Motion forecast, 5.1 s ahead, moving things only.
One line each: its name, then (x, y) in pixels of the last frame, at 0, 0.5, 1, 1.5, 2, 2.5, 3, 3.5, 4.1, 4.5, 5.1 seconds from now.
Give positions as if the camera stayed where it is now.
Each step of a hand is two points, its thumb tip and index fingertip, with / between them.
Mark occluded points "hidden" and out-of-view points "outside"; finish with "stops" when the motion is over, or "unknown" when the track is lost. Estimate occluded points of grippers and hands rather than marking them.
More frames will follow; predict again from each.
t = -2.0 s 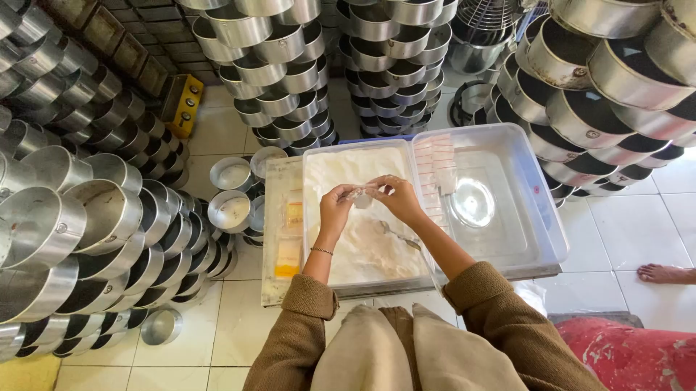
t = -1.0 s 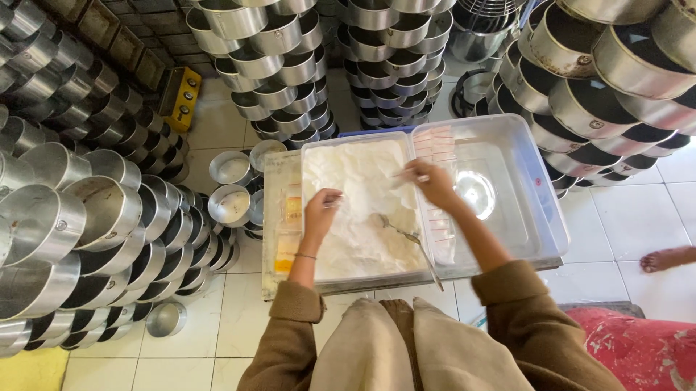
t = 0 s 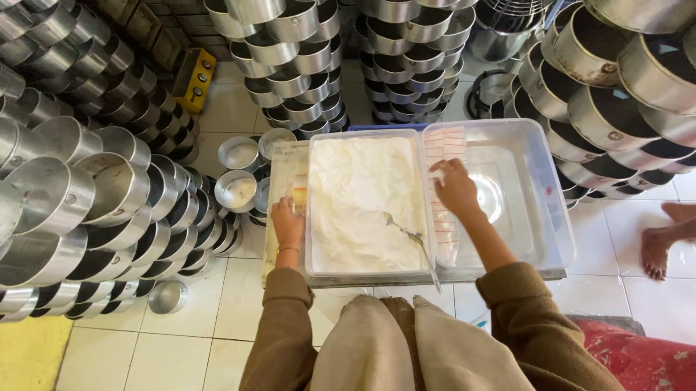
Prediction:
small clear zip bag with red stripe: (448, 179) (464, 184) stops
small clear zip bag with red stripe: hidden (289, 204) (284, 208) (282, 203) (329, 205) (355, 199) (356, 197) (360, 200) stops
left hand: (300, 212)/(291, 197) (290, 208)/(286, 201) (292, 207)/(284, 210) (289, 203)/(283, 213) (330, 206)/(331, 206) (357, 193)/(351, 193) (357, 192)/(356, 191) (359, 199)/(360, 198) stops
right hand: (438, 180)/(434, 171) (415, 191)/(410, 183) (368, 208)/(365, 202) (365, 215)/(362, 209) (337, 198)/(338, 197) (361, 197)/(364, 194) (363, 198)/(364, 192) (367, 201)/(366, 199) (371, 199)/(370, 197) stops

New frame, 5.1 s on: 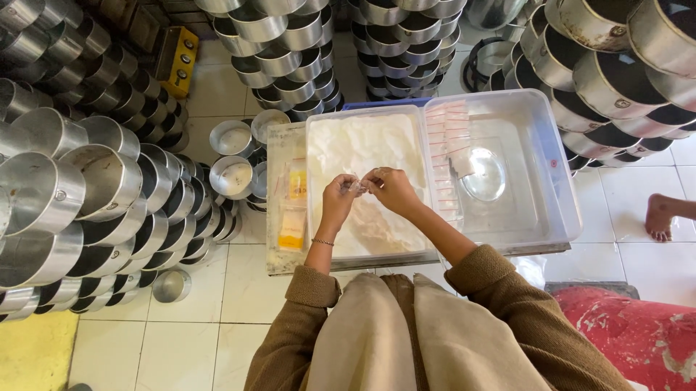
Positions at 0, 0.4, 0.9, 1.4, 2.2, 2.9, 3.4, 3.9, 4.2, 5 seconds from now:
small clear zip bag with red stripe: (358, 187) (358, 188) (360, 190) (360, 185) (363, 185) (341, 177) (338, 175) (338, 171) (340, 172) (351, 168)
small metal spoon: hidden hidden hidden hidden hidden (395, 201) (399, 179) (391, 189) (391, 187) (378, 166)
left hand: (358, 183)/(358, 180) (360, 183)/(362, 182) (362, 183)/(360, 186) (363, 183)/(355, 182) (362, 185)/(360, 183) (341, 172)/(338, 171) (339, 174)/(337, 172) (333, 172)/(334, 167) (337, 169)/(330, 164) (345, 167)/(345, 153)
right hand: (367, 183)/(365, 182) (367, 183)/(369, 183) (366, 186)/(372, 182) (372, 180)/(376, 176) (370, 185)/(373, 183) (404, 210)/(410, 203) (412, 184)/(413, 177) (397, 186)/(399, 187) (399, 184)/(402, 186) (390, 163)/(394, 161)

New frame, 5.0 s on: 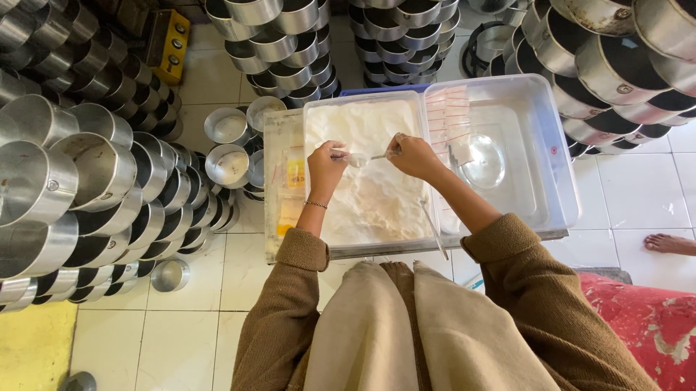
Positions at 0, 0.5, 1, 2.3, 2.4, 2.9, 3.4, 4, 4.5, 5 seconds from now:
small clear zip bag with red stripe: (350, 160) (355, 155) (359, 154) (360, 143) (360, 143) (344, 149) (329, 147) (338, 154) (347, 157) (349, 157)
small metal spoon: (377, 157) (379, 150) (370, 148) (370, 137) (371, 137) (396, 134) (392, 178) (392, 164) (381, 148) (374, 145)
left hand: (344, 158)/(344, 144) (349, 153)/(344, 140) (358, 151)/(352, 139) (357, 145)/(354, 134) (357, 143)/(354, 133) (343, 147)/(341, 139) (332, 145)/(328, 137) (336, 150)/(337, 145) (346, 148)/(344, 148) (343, 151)/(344, 151)
right hand: (389, 154)/(393, 152) (388, 144)/(392, 142) (378, 142)/(375, 128) (377, 135)/(370, 131) (380, 135)/(371, 130) (401, 128)/(407, 125) (396, 177)/(399, 178) (404, 161)/(402, 162) (395, 142)/(395, 143) (383, 141)/(387, 139)

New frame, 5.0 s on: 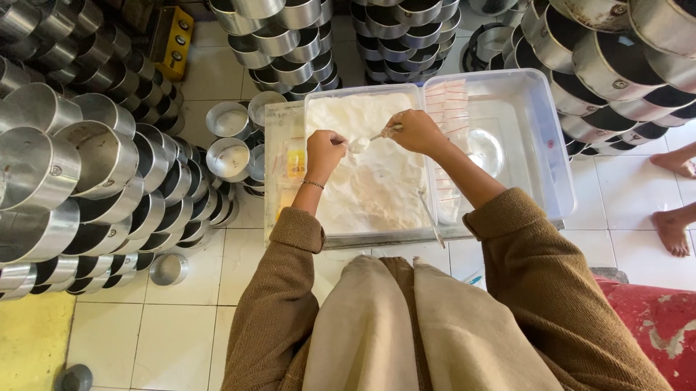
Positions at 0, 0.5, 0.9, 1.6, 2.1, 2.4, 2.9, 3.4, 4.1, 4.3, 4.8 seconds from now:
small clear zip bag with red stripe: (351, 150) (353, 150) (355, 145) (357, 139) (349, 134) (352, 134) (360, 139) (362, 133) (360, 132) (359, 134) (363, 129)
small metal spoon: (376, 137) (373, 134) (364, 132) (366, 127) (400, 151) (411, 179) (403, 186) stops
left hand: (345, 143)/(346, 143) (350, 140)/(349, 142) (356, 137)/(355, 138) (353, 131)/(353, 131) (343, 130)/(340, 132) (347, 130)/(343, 132) (352, 133)/(350, 135) (354, 138)/(355, 135) (350, 134)/(352, 125) (350, 135)/(352, 128) (354, 131)/(356, 124)
right hand: (386, 134)/(389, 132) (380, 129)/(383, 127) (374, 127)/(375, 123) (371, 115)/(377, 113) (407, 139)/(413, 136) (427, 173)/(432, 177) (371, 140)/(375, 136) (374, 127)/(374, 124) (372, 123)/(372, 119) (374, 125)/(370, 122) (374, 118)/(374, 119)

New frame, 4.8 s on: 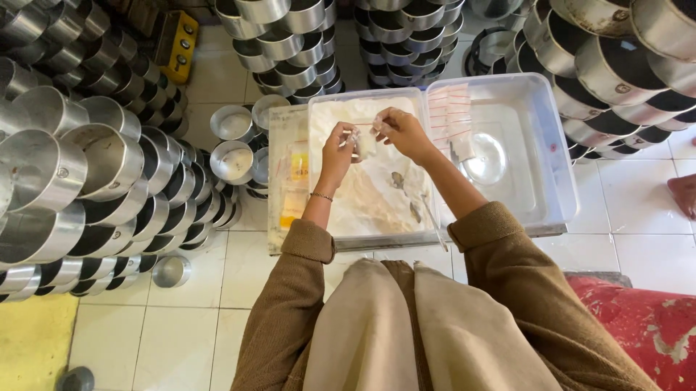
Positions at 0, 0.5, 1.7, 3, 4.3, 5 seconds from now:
small clear zip bag with red stripe: (364, 135) (369, 137) (375, 142) (461, 152) stops
left hand: (355, 138)/(358, 130) (362, 135)/(363, 133) (368, 138)/(366, 134) (273, 176)/(274, 171) (292, 183)/(281, 169) (294, 174)/(291, 174)
right hand: (376, 125)/(375, 125) (382, 125)/(378, 122) (379, 141)/(383, 135) (466, 146)/(465, 133) (426, 148)/(426, 145) (374, 199)/(390, 197)

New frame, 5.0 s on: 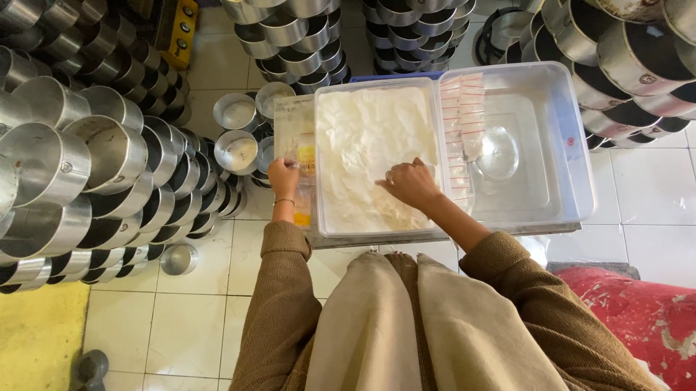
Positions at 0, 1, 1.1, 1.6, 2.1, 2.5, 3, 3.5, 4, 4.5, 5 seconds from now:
small clear zip bag with red stripe: (296, 161) (303, 145) (321, 156) (343, 166) (368, 160) (375, 164) (374, 166) (372, 161) (349, 156) (327, 150) (329, 150)
small metal spoon: (427, 187) (427, 187) (427, 187) (427, 187) (427, 187) (427, 187) (427, 187) (427, 187) (408, 183) (405, 160) (395, 167)
left hand: (297, 164)/(294, 164) (306, 153)/(307, 152) (320, 155)/(322, 154) (349, 161)/(335, 163) (374, 154)/(367, 152) (377, 161)/(374, 157) (374, 165)/(369, 166) (375, 162)/(368, 160) (353, 152)/(347, 154) (332, 147)/(328, 146) (331, 145)/(326, 145)
right hand: (379, 189)/(395, 188) (375, 174)/(378, 174) (366, 168)/(363, 166) (369, 155)/(378, 158) (377, 160)/(378, 151) (384, 163)/(386, 158) (375, 166)/(379, 162) (382, 157)/(380, 152) (419, 197)/(425, 198) (420, 164)/(419, 161) (412, 164)/(405, 167)

